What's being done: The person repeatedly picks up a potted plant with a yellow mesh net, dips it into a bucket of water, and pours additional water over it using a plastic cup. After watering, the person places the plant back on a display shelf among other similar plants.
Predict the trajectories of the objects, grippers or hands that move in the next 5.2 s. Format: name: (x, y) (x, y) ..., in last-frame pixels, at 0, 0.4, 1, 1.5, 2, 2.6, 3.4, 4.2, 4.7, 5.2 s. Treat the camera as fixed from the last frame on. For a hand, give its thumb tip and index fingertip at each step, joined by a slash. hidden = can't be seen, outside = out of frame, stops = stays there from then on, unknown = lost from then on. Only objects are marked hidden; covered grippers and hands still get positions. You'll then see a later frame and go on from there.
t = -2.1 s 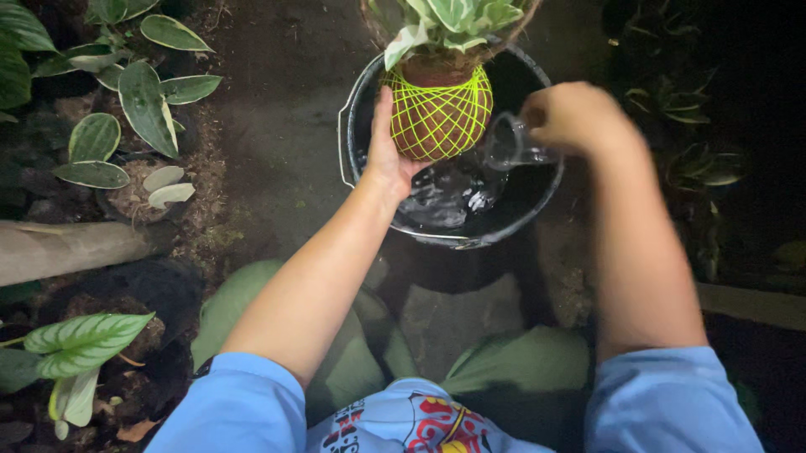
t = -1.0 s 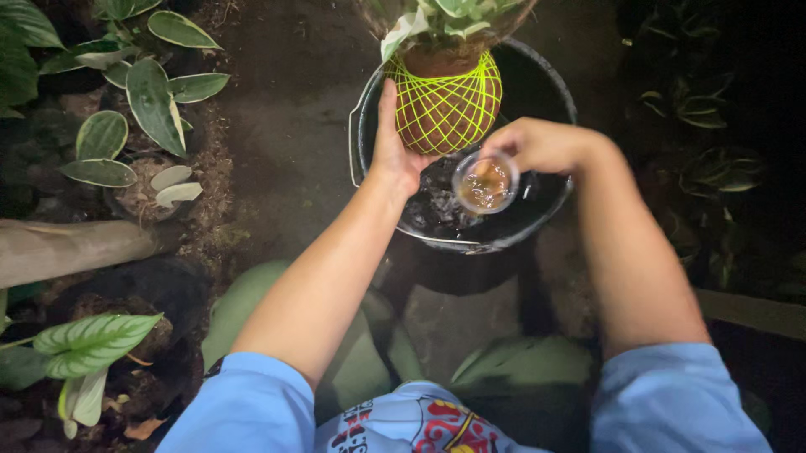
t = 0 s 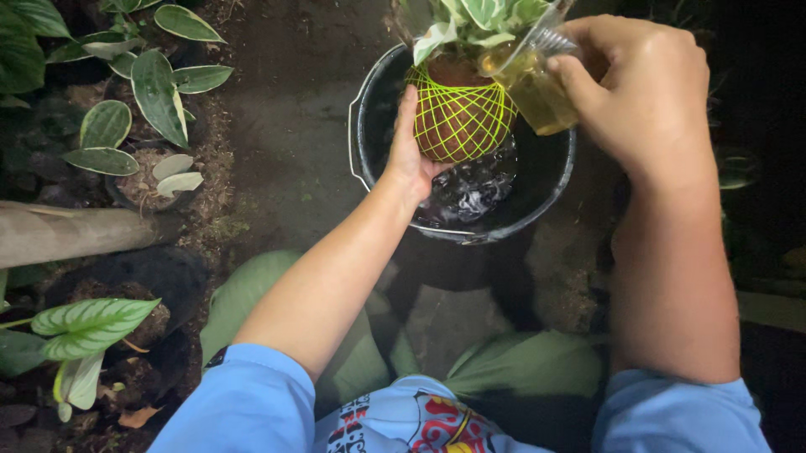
variegated plant in yellow mesh ball: (461, 103) (463, 108) (449, 98) (446, 98) (447, 93) (449, 101) (459, 107) (441, 91) (444, 98) (446, 89)
clear plastic cup: (535, 79) (528, 77) (524, 151) (484, 175) (446, 197) (519, 105) (532, 76) (498, 140) (487, 161) (474, 184)
left hand: (406, 90)/(429, 92) (412, 95)/(440, 99) (389, 86)/(414, 89) (385, 85)/(413, 87) (386, 81)/(410, 84) (404, 90)/(422, 89) (413, 99)/(420, 100) (383, 78)/(410, 81) stops
right hand: (565, 63)/(567, 35) (555, 55)/(565, 40) (544, 149)/(539, 125) (465, 164)/(464, 161) (450, 198)/(437, 192) (547, 112)/(538, 89) (567, 59)/(585, 26) (519, 125)/(513, 121) (468, 174)/(466, 174) (480, 183)/(468, 177)

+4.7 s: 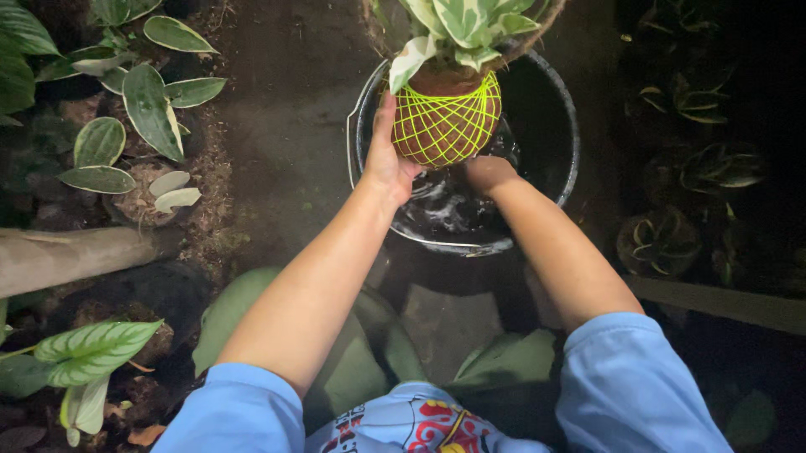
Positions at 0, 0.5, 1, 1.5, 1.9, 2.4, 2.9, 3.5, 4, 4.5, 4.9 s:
variegated plant in yellow mesh ball: (445, 107) (446, 98) (456, 107) (464, 112) (467, 116) (468, 120) (456, 103) (497, 100) (524, 125) (506, 139) (498, 137)
clear plastic cup: (489, 167) (477, 192) (553, 94) (555, 90) (537, 99) (556, 94) (540, 156) hidden hidden hidden hidden
left hand: (384, 95)/(412, 92) (382, 91)/(415, 87) (398, 96)/(425, 92) (404, 104)/(439, 103) (418, 111)/(428, 108) (417, 114)/(428, 109) (398, 95)/(415, 86) (420, 71)/(455, 65) (454, 67)/(491, 69) (450, 97)/(477, 90) (446, 90)/(469, 77)
right hand: (470, 177)/(468, 177) (483, 191)/(470, 185) (577, 99)/(575, 72) (577, 87)/(588, 46) (557, 77)/(573, 58) (579, 66)/(604, 40) (549, 153)/(547, 127) (592, 41)/(496, 46) (614, 81)/(537, 69) (588, 102)/(526, 92) (574, 103)/(528, 89)

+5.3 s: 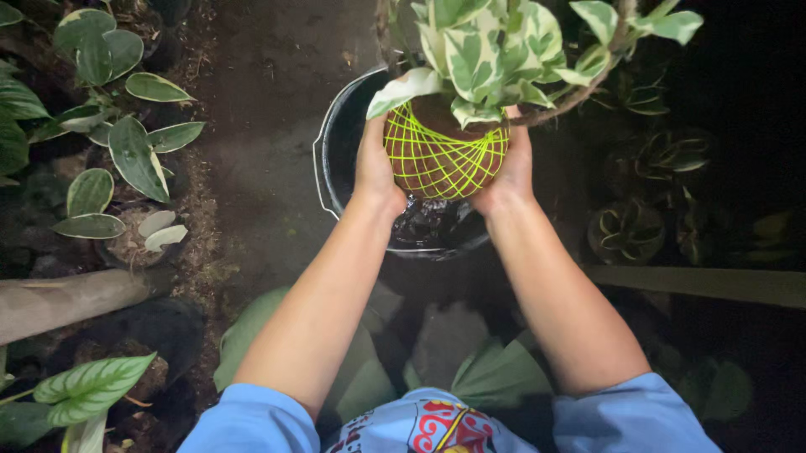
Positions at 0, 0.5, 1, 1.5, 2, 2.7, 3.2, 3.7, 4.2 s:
left hand: (383, 105)/(409, 94) (380, 98)/(400, 85) (378, 112)/(400, 96) (368, 124)/(406, 116) (370, 127)/(406, 121) (372, 114)/(414, 111) (386, 107)/(408, 99) (375, 107)/(408, 102) (378, 111)/(413, 108)
right hand: (517, 99)/(467, 92) (521, 92)/(464, 89) (519, 99)/(465, 92) (507, 110)/(466, 103) (510, 113)/(468, 105) (513, 112)/(470, 100) (525, 110)/(483, 93) (505, 95)/(453, 96) (501, 104)/(454, 107)

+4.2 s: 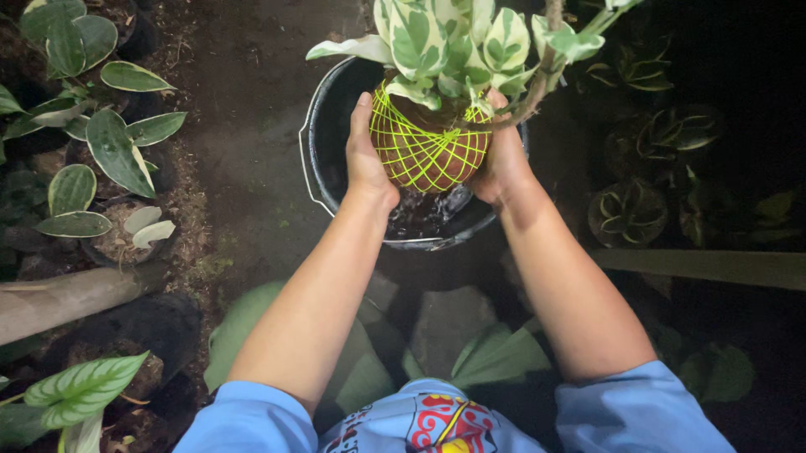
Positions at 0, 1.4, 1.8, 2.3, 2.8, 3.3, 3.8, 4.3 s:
variegated plant in yellow mesh ball: (432, 132) (436, 130) (444, 119) (443, 119) (443, 122) (444, 126) (431, 139) (433, 141)
left hand: (363, 96)/(401, 91) (366, 92)/(404, 85) (376, 78)/(400, 64) (375, 81)/(396, 66) (370, 82)/(397, 74) (367, 86)/(401, 77) (346, 101)/(400, 93) (349, 102)/(405, 97)
right hand: (494, 84)/(445, 89) (504, 85)/(459, 78) (513, 83)/(473, 76) (514, 82)/(477, 71) (517, 78)/(479, 66) (518, 80)/(478, 67) (501, 98)/(471, 84) (504, 101)/(472, 89)

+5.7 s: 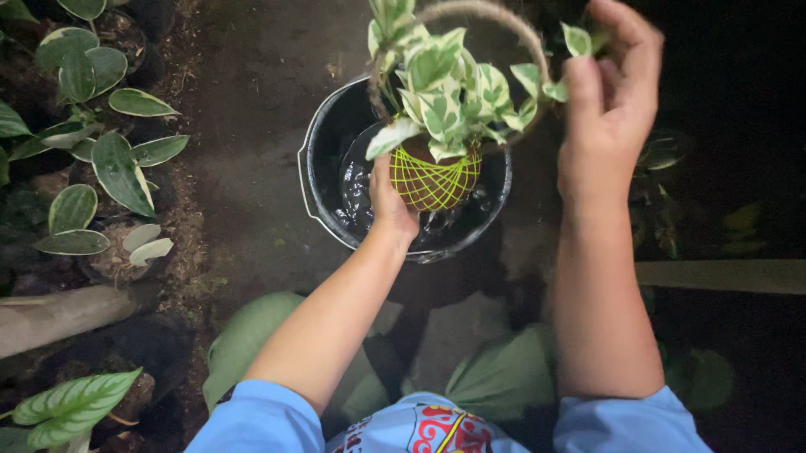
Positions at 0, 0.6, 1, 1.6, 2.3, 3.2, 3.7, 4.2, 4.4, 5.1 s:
variegated plant in yellow mesh ball: (436, 161) (431, 167) (425, 169) (422, 172) (435, 148) (448, 180) hidden hidden hidden hidden
left hand: (382, 149)/(398, 137) (373, 152)/(412, 142) (375, 148)/(419, 146) (366, 154)/(411, 150) (366, 120)/(396, 111) (375, 190)/(402, 183) outside unknown
right hand: (574, 67)/(596, 19) (490, 92)/(494, 84) (455, 82)/(461, 81) (545, 104)/(580, 40) (495, 113)/(451, 114) (504, 202)/(466, 202) outside unknown

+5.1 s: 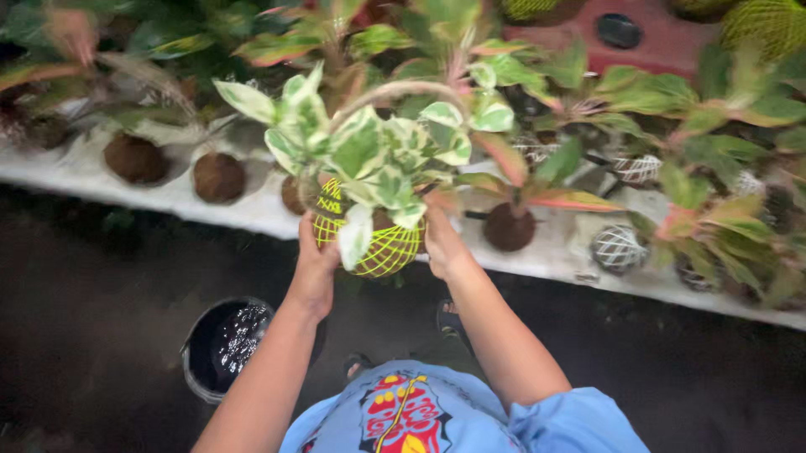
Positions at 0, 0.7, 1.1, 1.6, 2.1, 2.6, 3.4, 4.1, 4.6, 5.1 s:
variegated plant in yellow mesh ball: (371, 214) (605, 22) (585, 30) (561, 44) (553, 45) outside stops
variegated plant in yellow mesh ball: hidden (767, 23) (767, 23) (767, 23) (767, 23) (767, 23) (767, 23) (767, 23) (765, 23) outside
left hand: (341, 238)/(321, 203) (587, 55)/(550, 9) (572, 54)/(537, 21) (553, 63)/(518, 34) (545, 63)/(508, 37) (581, 153)/(561, 108) (580, 237)/(607, 186) (612, 71)/(572, 47) (631, 79)/(597, 47) (683, 30)/outside
right hand: (422, 194)/(394, 196) (635, 25)/(591, 32) (615, 21)/(575, 34) (588, 45)/(557, 59) (575, 49)/(562, 50) (635, 101)/(630, 86) (608, 198)/(608, 190) (643, 78)/(670, 44) (636, 80)/(658, 39) (687, 38)/outside

